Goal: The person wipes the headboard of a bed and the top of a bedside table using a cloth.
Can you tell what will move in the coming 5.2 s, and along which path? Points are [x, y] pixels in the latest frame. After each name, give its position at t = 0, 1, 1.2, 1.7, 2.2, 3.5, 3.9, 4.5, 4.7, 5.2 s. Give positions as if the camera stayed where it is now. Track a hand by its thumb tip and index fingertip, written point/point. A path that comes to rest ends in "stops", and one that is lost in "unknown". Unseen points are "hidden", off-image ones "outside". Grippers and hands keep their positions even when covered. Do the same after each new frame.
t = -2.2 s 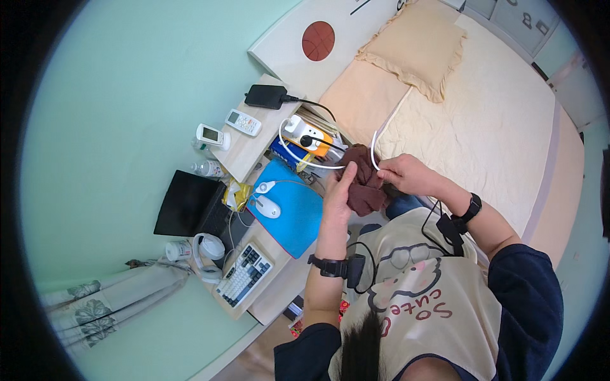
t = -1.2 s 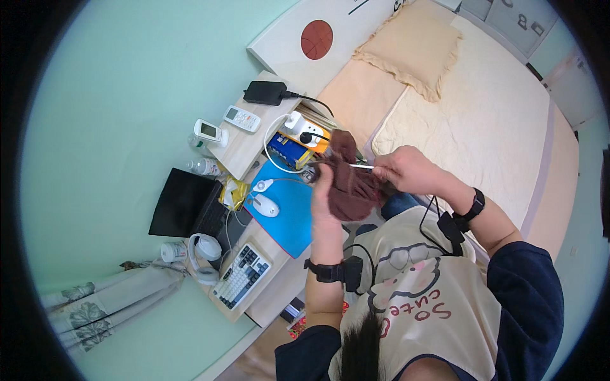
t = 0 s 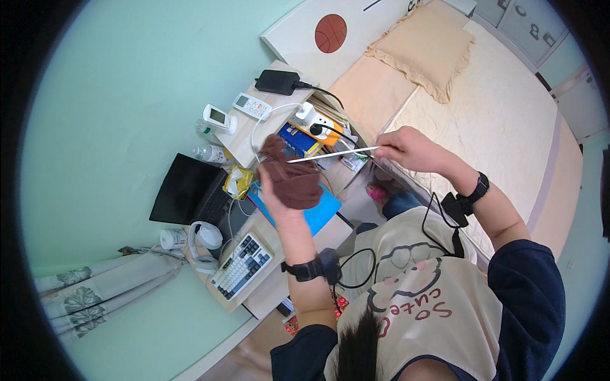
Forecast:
brown cloth: [292, 176] [306, 205] [302, 214] [311, 257] [264, 245] [286, 256] [284, 250] [263, 242] [267, 258] [259, 277]
white charging cable: [291, 161] [266, 147] [269, 156] [264, 164] [228, 197] [239, 219] [238, 215] [220, 215] [227, 208] [232, 200]
left hand: [258, 170]/[275, 151] [292, 194]/[290, 176] [301, 211]/[299, 193] [318, 258]/[317, 246] [237, 244]/[241, 228] [271, 244]/[272, 241] [273, 235]/[275, 236] [250, 233]/[250, 232] [259, 244]/[253, 250] [246, 265]/[243, 269]
right hand: [377, 152]/[380, 156] [269, 148]/[270, 175] [246, 152]/[246, 165] [223, 107]/[215, 119] [269, 209]/[278, 223] [322, 195]/[322, 194] [305, 181]/[306, 181] [310, 192]/[309, 192] [312, 187]/[311, 186] [314, 189]/[312, 187]

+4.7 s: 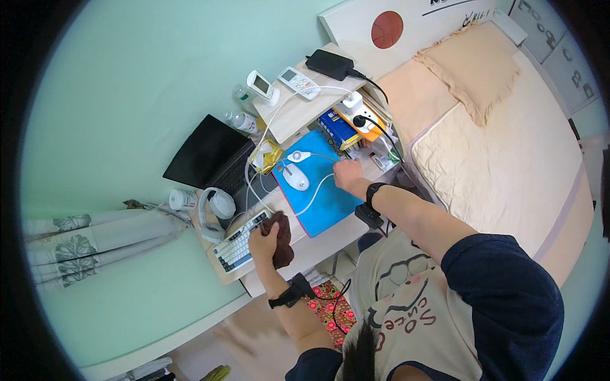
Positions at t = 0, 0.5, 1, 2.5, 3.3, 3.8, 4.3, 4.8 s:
brown cloth: [280, 238] [268, 256] [308, 198] [364, 6] [354, 11] [345, 15] stops
white charging cable: [248, 179] [254, 172] [256, 158] stops
left hand: [276, 223]/[267, 227] [259, 241]/[253, 244] [297, 190]/[295, 185] [369, 16]/outside [353, 18]/[353, 3] [343, 22]/[342, 4] stops
right hand: [341, 177]/[340, 175] [342, 178]/[341, 176] [329, 193]/[323, 168] [446, 59]/[438, 58] [430, 76]/[424, 75] [441, 102]/[436, 100] [434, 111]/[428, 110] [414, 86]/[409, 86]

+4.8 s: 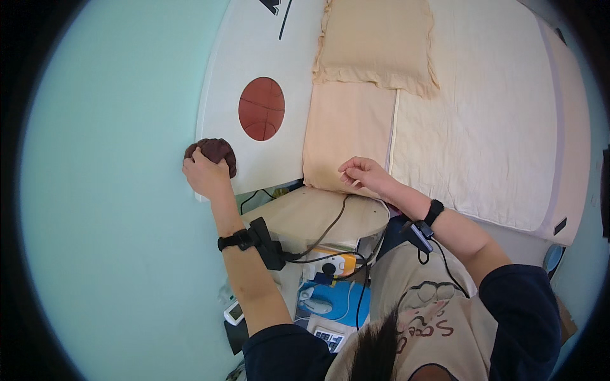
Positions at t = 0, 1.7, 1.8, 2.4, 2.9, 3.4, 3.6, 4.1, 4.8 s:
brown cloth: [213, 154] [235, 54] [230, 45] [252, 57] [311, 100] [238, 100] [248, 139] [219, 154] [296, 127]
left hand: [218, 160]/[199, 150] [221, 150]/[201, 159] [220, 147]/[200, 156] [218, 150]/[199, 153] [213, 146]/[199, 146] [211, 152]/[200, 148] [207, 159]/[200, 149] [205, 184]/[196, 179] [211, 170]/[198, 177]
right hand: [346, 171]/[340, 171] [237, 88]/[219, 68] [226, 68]/[219, 43] [253, 71]/[245, 51] [305, 102]/[307, 96] [246, 125]/[227, 102] [266, 167]/[243, 165] [239, 186]/[220, 184] [301, 136]/[293, 119]

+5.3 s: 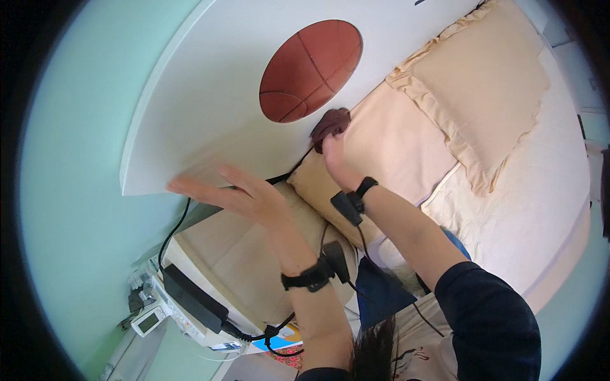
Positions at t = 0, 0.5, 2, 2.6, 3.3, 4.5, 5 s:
brown cloth: [330, 126] [362, 87] [389, 14] [403, 11] outside outside outside
left hand: [226, 163]/[181, 177] [285, 193]/[278, 186] [377, 41]/outside [347, 8]/outside outside [306, 12]/outside [306, 11]/outside
right hand: [333, 125]/[343, 110] [350, 95]/[368, 81] [378, 26]/outside [388, 17]/outside unknown

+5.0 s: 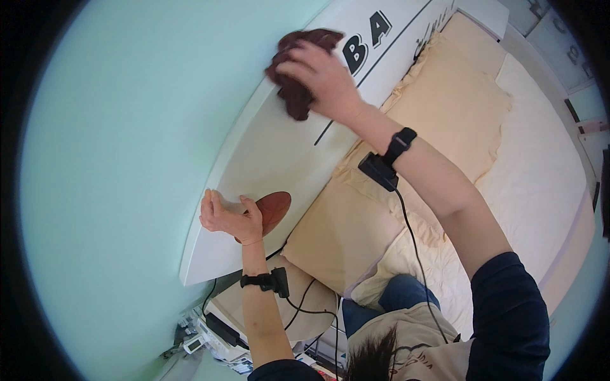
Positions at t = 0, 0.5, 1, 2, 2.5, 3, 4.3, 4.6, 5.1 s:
brown cloth: [297, 70] [303, 72] [303, 92] [263, 136] [249, 162] [235, 246] [203, 259] [227, 217] [235, 254]
left hand: [240, 198]/[214, 191] [244, 197]/[216, 190] [243, 196]/[214, 191] [248, 199]/[217, 191] [263, 193]/[225, 184] [250, 244]/[221, 240] [201, 256]/[195, 270] [229, 207]/[211, 231] [227, 257]/[220, 268]
right hand: [308, 96]/[282, 72] [300, 101]/[283, 74] [295, 127]/[283, 92] [267, 166]/[240, 134] [261, 191]/[233, 149] [250, 255]/[211, 226] [260, 169]/[228, 174] [262, 166]/[232, 171] [259, 162]/[232, 169]

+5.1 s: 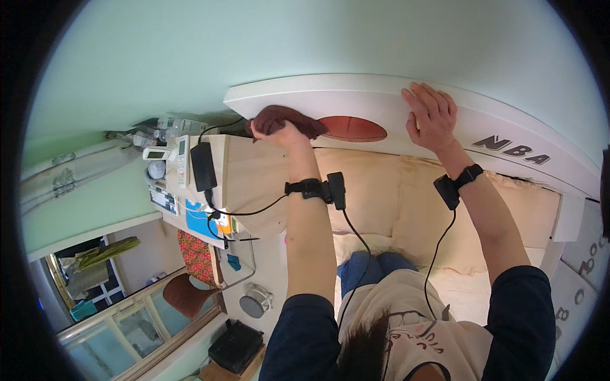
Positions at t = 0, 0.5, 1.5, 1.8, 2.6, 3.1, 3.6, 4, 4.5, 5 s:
brown cloth: [284, 121] [322, 148] [375, 91] [394, 88] [407, 93] [461, 108] [475, 153] [479, 190] [490, 190] [472, 131]
left hand: [275, 115]/[258, 116] [321, 139]/[328, 133] [379, 115]/[384, 78] [396, 106]/[395, 75] [415, 102]/[411, 79] [468, 129]/[474, 103] [477, 170]/[481, 149] [471, 186]/[466, 171] [490, 196]/[479, 167] [484, 134]/[465, 123]
right hand: [417, 111]/[404, 91] [411, 111]/[398, 89] [464, 123]/[462, 97] [535, 134]/[545, 118] [530, 135]/[541, 121] [533, 141]/[544, 127] [529, 137]/[539, 123] [527, 145]/[539, 124] [494, 180]/[490, 162] [503, 129]/[501, 116]

